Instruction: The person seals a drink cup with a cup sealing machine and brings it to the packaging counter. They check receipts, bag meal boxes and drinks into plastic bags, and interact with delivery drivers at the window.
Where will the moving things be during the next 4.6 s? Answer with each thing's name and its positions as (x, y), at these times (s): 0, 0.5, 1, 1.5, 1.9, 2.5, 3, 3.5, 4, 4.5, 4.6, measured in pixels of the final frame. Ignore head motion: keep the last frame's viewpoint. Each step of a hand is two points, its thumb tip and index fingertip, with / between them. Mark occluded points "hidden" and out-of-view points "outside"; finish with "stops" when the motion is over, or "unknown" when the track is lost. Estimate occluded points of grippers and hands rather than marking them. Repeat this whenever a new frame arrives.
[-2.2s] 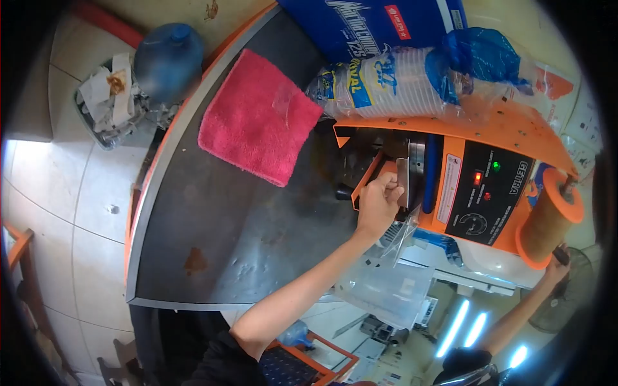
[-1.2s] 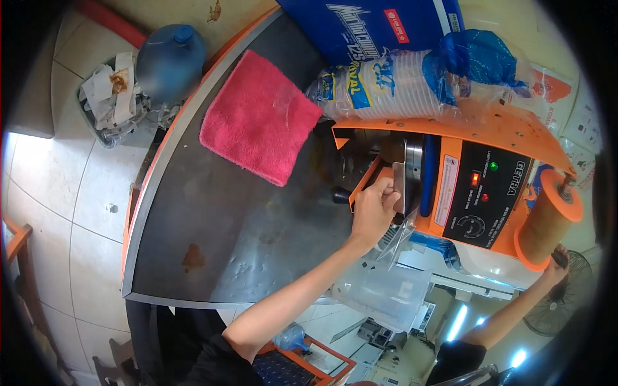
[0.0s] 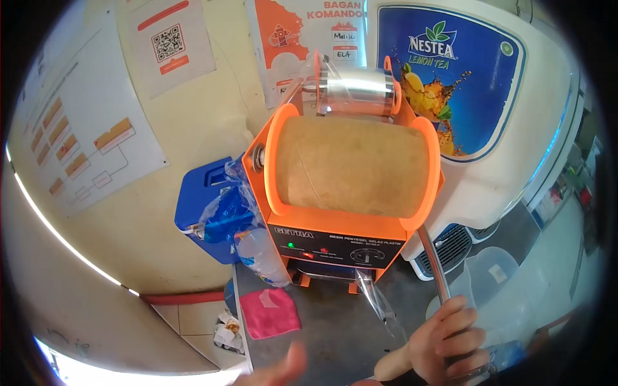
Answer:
clear cup of yellow drink: hidden hidden hidden hidden hidden (331, 277) (330, 298) (341, 288) (453, 328) (462, 324) (457, 344)
metal sealer lever with black grip: (448, 314) (446, 297) (449, 305) (446, 306) (429, 32) (410, 77) stops
sliding metal cup tray: hidden hidden hidden hidden (320, 276) (327, 301) (324, 310) (322, 303) (322, 303) (323, 310) (322, 302)
left hand: (291, 348)/(303, 314) (269, 327)/(271, 297) (302, 314)/(302, 305) (310, 298)/(306, 291) (316, 273)/(311, 268) (307, 327)/(304, 319) (308, 335)/(272, 319) (356, 321)/(324, 286) (342, 378)/(319, 355) (323, 358)/(316, 343) (332, 346)/(323, 324)
right hand: (460, 382)/(448, 373) (438, 317)/(438, 340) (456, 294)/(439, 317) (433, 365)/(423, 353) (443, 37)/(442, 31) (394, 308)/(396, 304) (342, 305)/(341, 300) (375, 340)/(378, 326) (458, 351)/(465, 305) (479, 345)/(467, 300) (466, 366)/(453, 319)

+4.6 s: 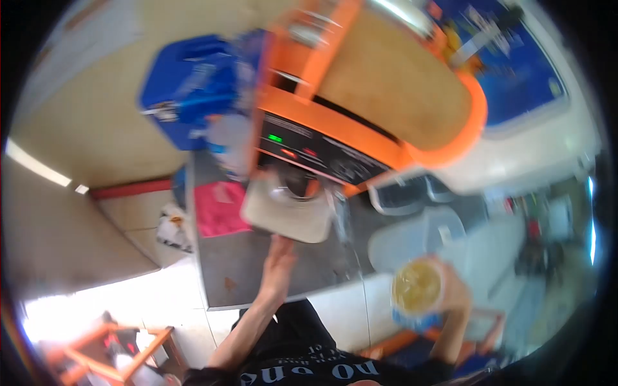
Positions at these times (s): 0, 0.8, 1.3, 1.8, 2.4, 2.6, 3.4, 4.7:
clear cup of yellow drink: (419, 287) outside hidden hidden hidden hidden hidden hidden
left hand: (291, 256)/(282, 230) outside outside outside unknown
right hand: (416, 309)/(413, 261) outside unknown

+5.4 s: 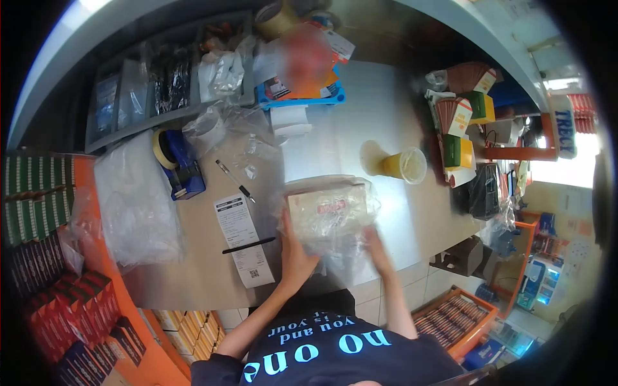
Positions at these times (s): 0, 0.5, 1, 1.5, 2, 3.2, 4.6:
cream and red meal box: (328, 211) (334, 205) (318, 243) stops
large clear plastic bag: (330, 227) (330, 222) (218, 300) hidden hidden hidden hidden
left hand: (321, 247)/(293, 212) (294, 241)/(308, 210) (187, 307)/(150, 247) (87, 184)/(86, 171) unknown
right hand: (361, 235)/(367, 223) (360, 231)/(370, 203) (128, 147)/(125, 151) (113, 130)/(116, 127) (94, 130)/(96, 126) (91, 115)/(92, 114) (88, 111)/(86, 103)

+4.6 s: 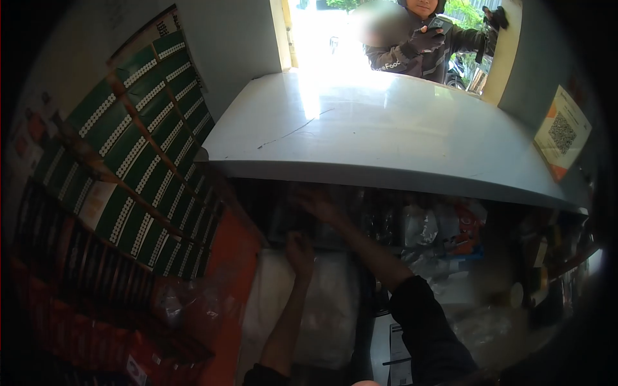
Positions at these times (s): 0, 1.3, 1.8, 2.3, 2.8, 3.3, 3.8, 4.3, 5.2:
large clear plastic bag: hidden (509, 364) (494, 359) (515, 360) (498, 361) (498, 385) (520, 383) (496, 378) (478, 361)
white order receipt: (401, 355) (401, 355) (401, 355) (401, 355) (401, 355) (398, 346) (425, 309) (444, 327) (470, 351)
left hand: (307, 238)/(302, 235) (500, 369)/(502, 345) (496, 375)/(517, 344) (528, 371)/(543, 350) (484, 365)/(495, 343) outside/(494, 383) outside/(514, 383) outside/(506, 380) (468, 375)/(466, 372)
right hand: (295, 204)/(292, 194) (511, 365)/(509, 369) (499, 345)/(494, 346) (520, 367)/(521, 356) (498, 371)/(506, 335) (404, 337)/(405, 315) (431, 306)/(431, 287) outside (478, 342)/(485, 328)

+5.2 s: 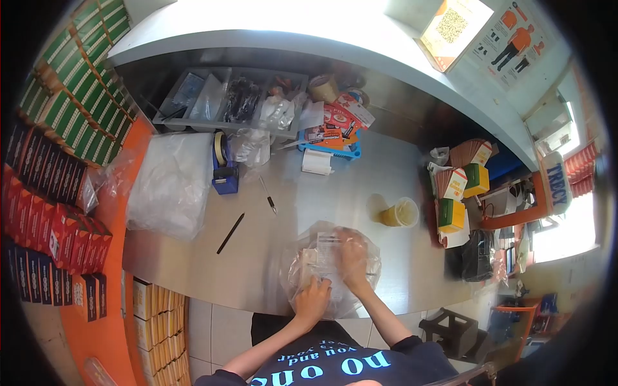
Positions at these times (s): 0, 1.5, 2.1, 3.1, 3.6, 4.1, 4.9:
cream and red meal box: (330, 264) (356, 300) (289, 267) (281, 262) stops
large clear plastic bag: (330, 267) (366, 278) (290, 278) (275, 254) (268, 243) (265, 253) (248, 259)
white order receipt: (326, 256) hidden hidden hidden hidden (274, 253) (274, 253)
left hand: (330, 291)/(327, 286) (379, 300)/(380, 275) (283, 291)/(271, 279) (247, 236)/(247, 234) (266, 256)/(259, 250) (262, 261)/(253, 256) (256, 266)/(254, 260)
right hand: (336, 246)/(344, 229) (370, 312)/(419, 250) (282, 279)/(292, 272) (208, 116)/(210, 116) (252, 173)/(249, 174) (261, 270)/(266, 273) (266, 259)/(267, 258)

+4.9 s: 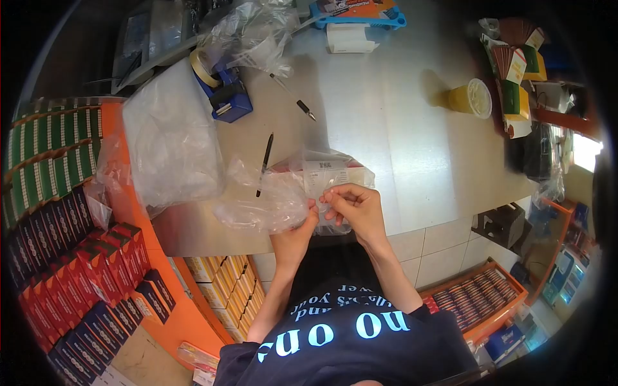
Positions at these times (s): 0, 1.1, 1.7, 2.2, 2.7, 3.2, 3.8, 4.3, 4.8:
cream and red meal box: (326, 180) (326, 180) (326, 180) (326, 180) (314, 194) (308, 198) (299, 203) stops
large clear plastic bag: (297, 195) (302, 191) (303, 187) (305, 185) (315, 196) (307, 200) (298, 204) stops
pack of plastic cup bags with blue print: (136, 37) (136, 37) (136, 37) (136, 37) (136, 37) (140, 57) (149, 89) (145, 51) hidden
narrow clear plastic cup bag: hidden hidden hidden hidden hidden hidden hidden (53, 124) (174, 249)
left hand: (314, 210)/(309, 203) (313, 207)/(309, 201) (313, 204)/(309, 198) (315, 208)/(307, 197) (289, 243)/(284, 211) (34, 202)/(24, 173) (93, 97)/(112, 67) (95, 67)/(113, 52) (193, 171)/(215, 151)
right hand: (327, 199)/(326, 195) (328, 198)/(324, 194) (325, 198)/(319, 194) (324, 208)/(324, 200) (345, 189)/(341, 179) (143, 38)/(142, 33) (103, 130)/(99, 116) (56, 156)/(55, 136) (216, 329)/(199, 314)

